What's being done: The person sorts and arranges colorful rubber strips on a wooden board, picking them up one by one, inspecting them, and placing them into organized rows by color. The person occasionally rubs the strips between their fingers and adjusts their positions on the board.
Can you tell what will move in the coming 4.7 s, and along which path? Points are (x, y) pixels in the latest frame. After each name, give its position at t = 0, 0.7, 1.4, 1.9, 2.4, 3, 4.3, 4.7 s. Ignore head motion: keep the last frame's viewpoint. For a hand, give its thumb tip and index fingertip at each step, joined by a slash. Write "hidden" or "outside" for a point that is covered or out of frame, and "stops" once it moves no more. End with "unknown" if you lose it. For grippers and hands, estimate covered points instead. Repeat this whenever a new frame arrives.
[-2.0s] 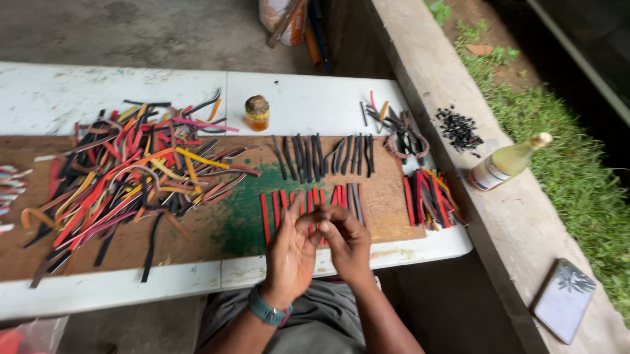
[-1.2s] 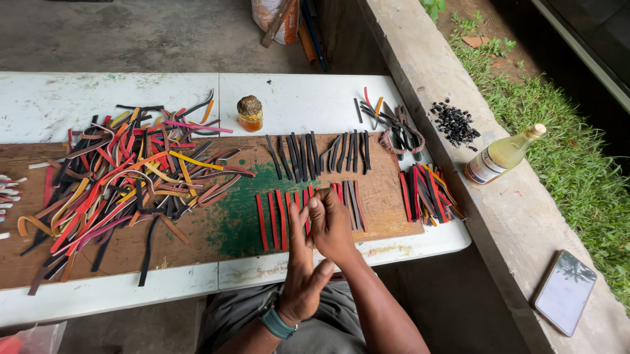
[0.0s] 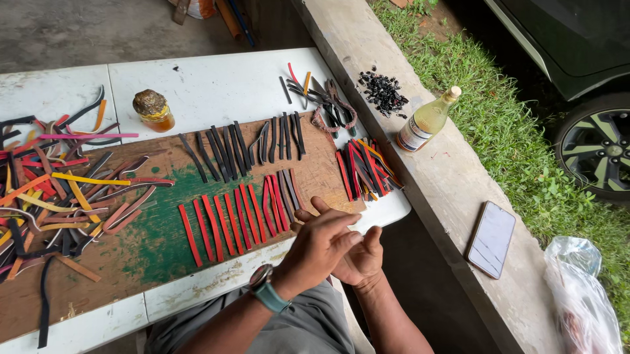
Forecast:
black rubber strip: (300, 133) (300, 133) (300, 133) (300, 133) (300, 133) (298, 137) (219, 251) (202, 278)
left hand: (356, 237)/(355, 219) (338, 270)/(332, 265) (339, 273)/(335, 268) (271, 294)/(271, 282) (221, 259)/(218, 250) (188, 252)/(186, 242) (232, 257)/(235, 251) (223, 273)/(226, 269)
right hand: (384, 228)/(316, 200) (380, 215)/(377, 202) (390, 206)/(392, 193) (335, 199)/(346, 178) (318, 160)/(321, 144) (310, 159)/(309, 153) (243, 305)/(240, 260) (232, 315)/(230, 266)

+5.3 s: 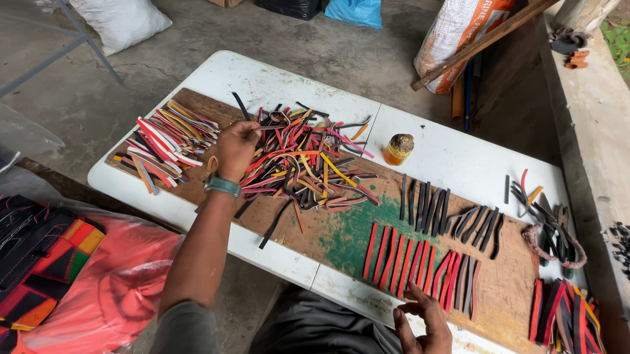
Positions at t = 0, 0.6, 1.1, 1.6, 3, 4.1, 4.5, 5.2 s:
black rubber strip: (245, 114) (399, 258) (441, 307) (440, 307) (412, 295) (370, 243) (364, 237) (356, 229)
brown rubber strip: (474, 289) (474, 289) (474, 289) (474, 289) (499, 284) (506, 310) (512, 322) (520, 324)
left hand: (262, 128)/(261, 122) (303, 162)/(285, 151) (299, 194)/(299, 177) (283, 164)/(267, 144) (413, 280)/(412, 267) (371, 247)/(379, 228) (385, 238)/(378, 225) (436, 239)/(440, 235)
right hand: (396, 307)/(411, 283) (406, 255)/(394, 252) (450, 301)/(440, 297) (447, 298)/(436, 294) (511, 272)/(516, 265) (537, 333)/(541, 320) (542, 352)/(536, 340) outside/(528, 350)

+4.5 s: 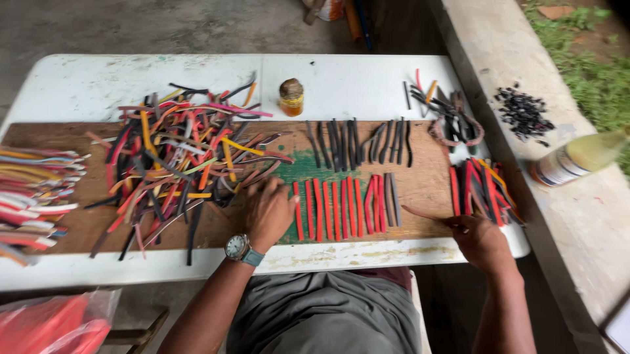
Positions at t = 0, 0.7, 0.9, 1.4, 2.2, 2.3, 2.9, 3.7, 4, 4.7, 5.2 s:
black rubber strip: (274, 209) (263, 206) (263, 206) (263, 206) (263, 206) (263, 206) (263, 206) (255, 212) (251, 214) (336, 200) (357, 196)
brown rubber strip: (428, 215) (433, 214) (432, 212) (417, 201) (365, 205) (364, 207) (376, 209) (365, 212) (365, 218) (363, 211) (367, 204)
red rubber strip: (358, 206) (358, 206) (356, 205) (351, 177) (349, 215) (346, 215) (303, 205) (279, 205) stops
left hand: (295, 200)/(284, 191) (341, 178)/(343, 172) (353, 181)/(348, 181) (366, 177)/(358, 169) (348, 221)/(350, 196) (347, 220)/(349, 197) (304, 215)/(305, 185) (281, 211)/(269, 176) (250, 205)/(244, 202) (327, 226)/(326, 218) (351, 232)/(359, 213)
right hand: (454, 228)/(448, 220) (449, 237)/(443, 233) (437, 233)/(431, 231) (409, 229)/(406, 224) (361, 233)/(359, 226) (361, 235)/(358, 228) (374, 237)/(372, 228) (366, 243)/(363, 236) (365, 245)/(363, 237) (366, 238)/(361, 227) (367, 235)/(364, 221)

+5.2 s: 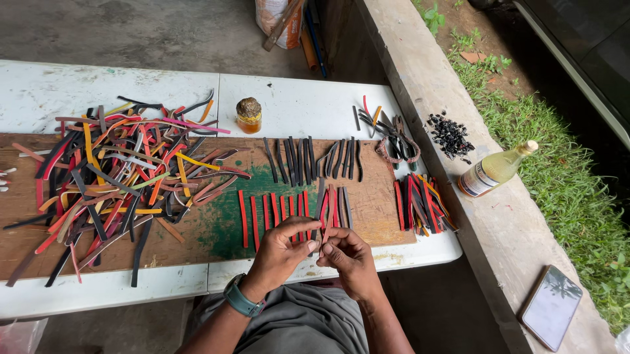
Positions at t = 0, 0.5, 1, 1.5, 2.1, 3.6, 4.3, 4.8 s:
black rubber strip: (319, 209) (319, 215) (319, 212) (318, 212) (311, 220) (308, 242) stops
brown rubber strip: (329, 216) (330, 219) (327, 220) (324, 218) (316, 226) (312, 242) stops
left hand: (314, 244)/(321, 226) (310, 251)/(322, 221) (314, 250)/(320, 214) (312, 244)/(320, 212) (306, 242)/(304, 205) (306, 239)/(306, 228) (306, 236)/(307, 221) (307, 232)/(306, 214)
right hand: (328, 247)/(326, 235) (328, 249)/(326, 234) (328, 249)/(329, 233) (327, 250)/(328, 236) (322, 249)/(319, 242) (314, 240)/(313, 233) stops

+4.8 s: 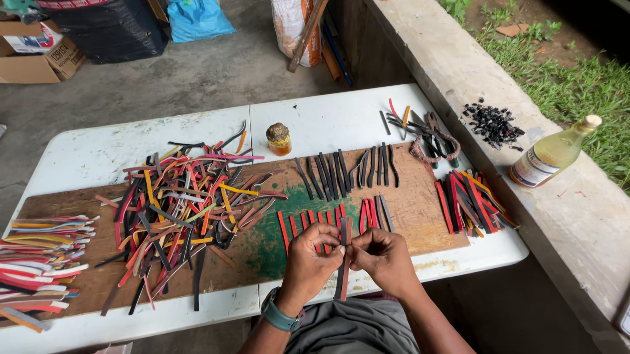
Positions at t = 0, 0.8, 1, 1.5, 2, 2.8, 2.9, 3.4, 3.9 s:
black rubber strip: (342, 258) (341, 265) (342, 268) (344, 270) (344, 273) (422, 220) (460, 204) hidden hidden
brown rubber strip: (348, 258) (347, 267) (348, 269) (350, 272) (350, 275) (425, 210) (465, 201) hidden hidden
left hand: (341, 249)/(338, 231) (338, 243)/(337, 235) (340, 244)/(337, 232) (341, 247)/(342, 237) (340, 244)/(341, 240) (305, 230)/(306, 219) (278, 229)/(279, 220) (276, 232)/(273, 226) (272, 241)/(269, 233)
right hand: (352, 251)/(352, 249) (353, 248)/(351, 243) (353, 251)/(350, 245) (355, 249)/(352, 242) (355, 247)/(352, 244) (429, 213)/(432, 210) (466, 198)/(471, 194) (482, 196)/(480, 187) (399, 196)/(398, 189)

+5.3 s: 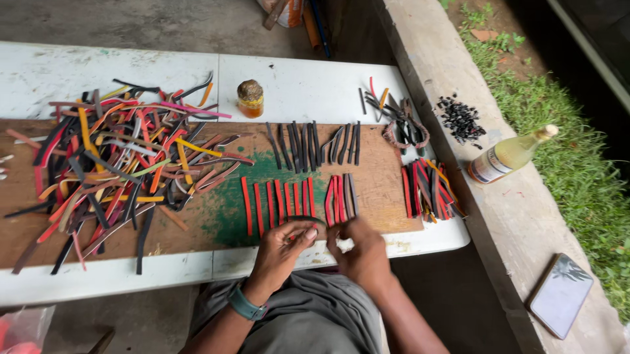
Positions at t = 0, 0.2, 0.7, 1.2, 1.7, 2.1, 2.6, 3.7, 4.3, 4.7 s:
wavy black rubber strip: (305, 219) (306, 246) (286, 230) (290, 227) (292, 227) (291, 228) (289, 229) (298, 222) (303, 226) (307, 229)
crimson rubber strip: (342, 199) (342, 199) (342, 199) (342, 199) (342, 199) (344, 202) (349, 210) (327, 222) (324, 225) (318, 227)
left hand: (311, 233)/(315, 229) (299, 236)/(305, 231) (291, 237)/(286, 227) (295, 245)/(293, 222) (294, 245)/(293, 223) (295, 246)/(295, 224) (292, 245)/(293, 224) (295, 238)/(300, 219) (297, 248)/(310, 218) (297, 252)/(312, 214)
right hand: (334, 237)/(339, 235) (315, 263)/(318, 259) (358, 221)/(355, 231) (360, 190)/(357, 185) (352, 185)/(349, 174) (345, 184)/(343, 175) (369, 198)/(364, 188) (331, 242)/(328, 230) (314, 247)/(313, 221) (312, 252)/(311, 224)

